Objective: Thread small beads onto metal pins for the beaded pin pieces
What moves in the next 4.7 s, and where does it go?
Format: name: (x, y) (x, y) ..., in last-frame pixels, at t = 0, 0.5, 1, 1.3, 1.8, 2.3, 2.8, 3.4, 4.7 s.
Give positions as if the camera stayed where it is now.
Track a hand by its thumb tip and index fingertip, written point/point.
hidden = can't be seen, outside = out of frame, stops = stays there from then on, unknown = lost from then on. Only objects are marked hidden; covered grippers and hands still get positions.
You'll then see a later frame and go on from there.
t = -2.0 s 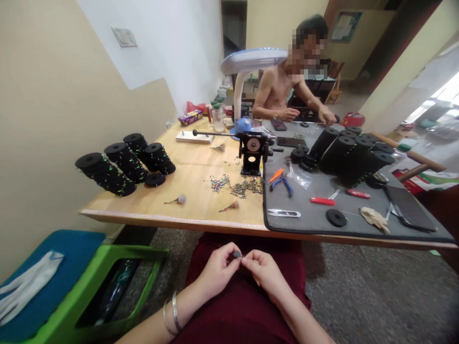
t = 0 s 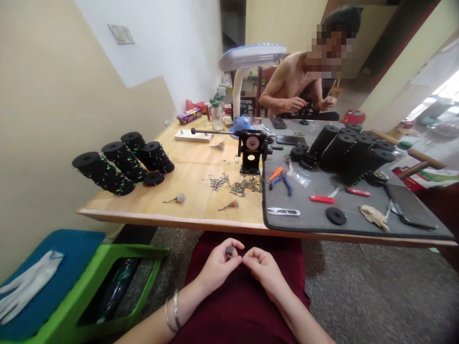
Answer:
dark gray bead bunch with silver stem: (229, 251) (221, 243) (229, 251) (227, 251) (233, 249) (239, 253) (240, 254) (240, 253) (234, 247)
left hand: (242, 257)/(243, 251) (230, 240)/(229, 242) (245, 254)/(242, 251) (244, 250)/(239, 257) (242, 252)/(241, 248) (246, 254)/(240, 255) (247, 256)/(241, 258) (248, 256)/(242, 258) (243, 249)/(240, 253)
right hand: (242, 257)/(247, 262) (250, 260)/(253, 262) (248, 252)/(252, 259) (245, 254)/(248, 261) (243, 252)/(249, 259) (249, 247)/(251, 254) (248, 247)/(250, 253) (246, 248)/(249, 255) (246, 249)/(250, 258)

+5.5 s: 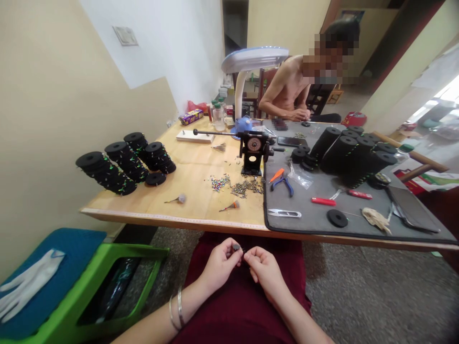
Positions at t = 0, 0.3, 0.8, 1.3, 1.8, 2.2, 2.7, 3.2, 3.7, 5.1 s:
dark gray bead bunch with silver stem: (235, 248) (238, 252) (240, 253) (236, 255) (231, 246) (219, 241) (228, 245) (231, 245) (213, 215) (214, 209)
left hand: (244, 251)/(240, 254) (244, 255)/(241, 259) (245, 257)/(242, 261) (246, 258)/(245, 262) (240, 247)/(242, 248) (226, 241)/(231, 241) (245, 246)/(241, 254) (244, 246)/(242, 255) (218, 214)/(218, 218) (182, 202)/(184, 198)
right hand: (244, 252)/(248, 261) (246, 250)/(249, 257) (250, 247)/(253, 254) (247, 248)/(252, 256) (245, 262)/(249, 265) (250, 256)/(254, 259) (246, 253)/(248, 261) (240, 250)/(243, 253) (251, 246)/(254, 252) (253, 245)/(254, 251)

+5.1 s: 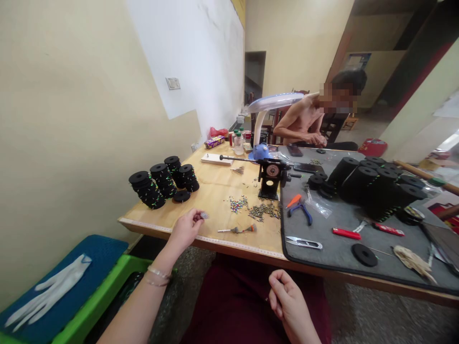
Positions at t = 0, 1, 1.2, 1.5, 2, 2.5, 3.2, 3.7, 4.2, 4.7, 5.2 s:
light gray bead bunch with thin stem: (203, 216) (258, 276) (259, 278) (261, 278) (259, 275) (259, 275) (255, 272) (248, 269) (246, 268) (248, 269) (250, 271)
left hand: (203, 220)/(205, 217) (264, 285)/(262, 289) (266, 286)/(265, 290) (267, 286)/(266, 291) (266, 283)/(265, 288) (267, 282)/(265, 289) (264, 279)/(260, 284) (258, 274)/(252, 283) (256, 274)/(252, 280) (258, 274)/(254, 279) (259, 277)/(257, 281)
right hand: (270, 275)/(271, 283) (269, 272)/(268, 282) (267, 273)/(266, 284) (267, 273)/(268, 284) (267, 274)/(266, 283) (264, 274)/(266, 283) (264, 276)/(266, 285) (265, 279)/(270, 290) (260, 282)/(267, 293) (260, 281)/(266, 293) (261, 277)/(264, 288)

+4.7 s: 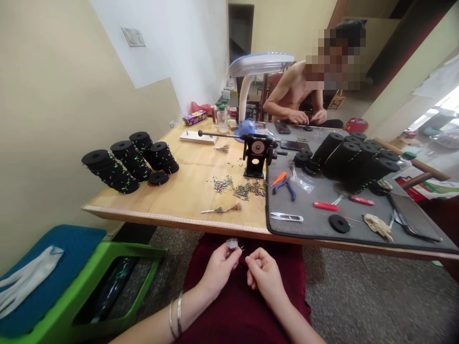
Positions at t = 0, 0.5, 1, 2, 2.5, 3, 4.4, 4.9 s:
light gray bead bunch with thin stem: (232, 246) (235, 247) (237, 250) (239, 252) (236, 250) (233, 253) (231, 246) (187, 206)
thin line threaded with small beads: hidden hidden hidden (250, 257) (250, 257) (250, 258) hidden (247, 280)
left hand: (242, 249)/(239, 253) (244, 252)/(242, 255) (247, 254)/(243, 259) (249, 256)/(244, 261) (248, 259)/(245, 259) (249, 259)/(247, 260) (252, 254)/(246, 258) (195, 213)/(193, 210)
right hand: (244, 255)/(251, 264) (246, 252)/(249, 260) (247, 251)/(249, 257) (257, 247)/(258, 253) (256, 248)/(258, 254) (253, 249)/(255, 256) (258, 260)/(246, 258) (246, 246)/(250, 254)

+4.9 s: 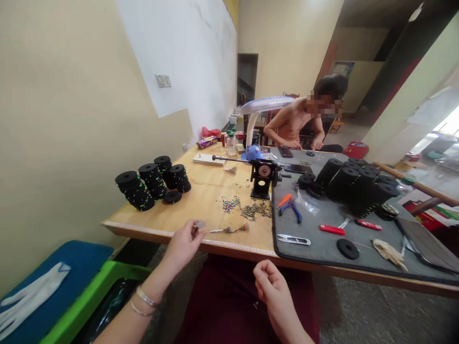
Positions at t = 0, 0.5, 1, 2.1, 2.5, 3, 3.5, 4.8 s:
silver thread snips: (294, 240) (294, 240) (294, 240) (264, 283) (264, 284) (271, 270) (297, 238) (297, 238)
thin line threaded with small beads: (256, 305) hidden hidden (255, 282) (256, 284) (258, 291) (259, 300) hidden
left hand: (206, 232)/(203, 229) (241, 266)/(240, 261) (260, 272)/(256, 280) (253, 281)/(253, 291) (255, 285)/(255, 294) (255, 283)/(253, 293) (254, 272)/(253, 279) (216, 265)/(223, 256)
right hand: (255, 267)/(258, 276) (257, 270)/(257, 280) (258, 275)/(256, 285) (264, 288)/(265, 292) (261, 288)/(263, 296) (272, 275)/(272, 280) (266, 255)/(257, 255) (225, 242)/(226, 248)

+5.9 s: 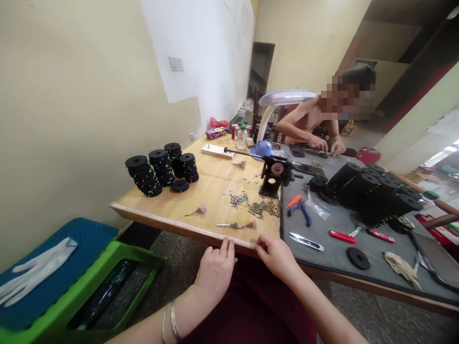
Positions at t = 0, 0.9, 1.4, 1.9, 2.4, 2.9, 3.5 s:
thin line threaded with small beads: hidden hidden (264, 262) (268, 265) (272, 267) (278, 273) (273, 261)
left hand: (231, 256)/(232, 240) (232, 254)/(231, 241) (265, 262)/(264, 269) (264, 262)/(258, 269) (264, 264)/(259, 272) (273, 269)/(264, 275) (268, 256)/(263, 263)
right hand: (259, 246)/(257, 250) (267, 249)/(264, 251) (269, 265)/(263, 263) (281, 272)/(275, 275) (287, 270)/(286, 278) (293, 275)/(282, 269) (279, 272)/(278, 283)

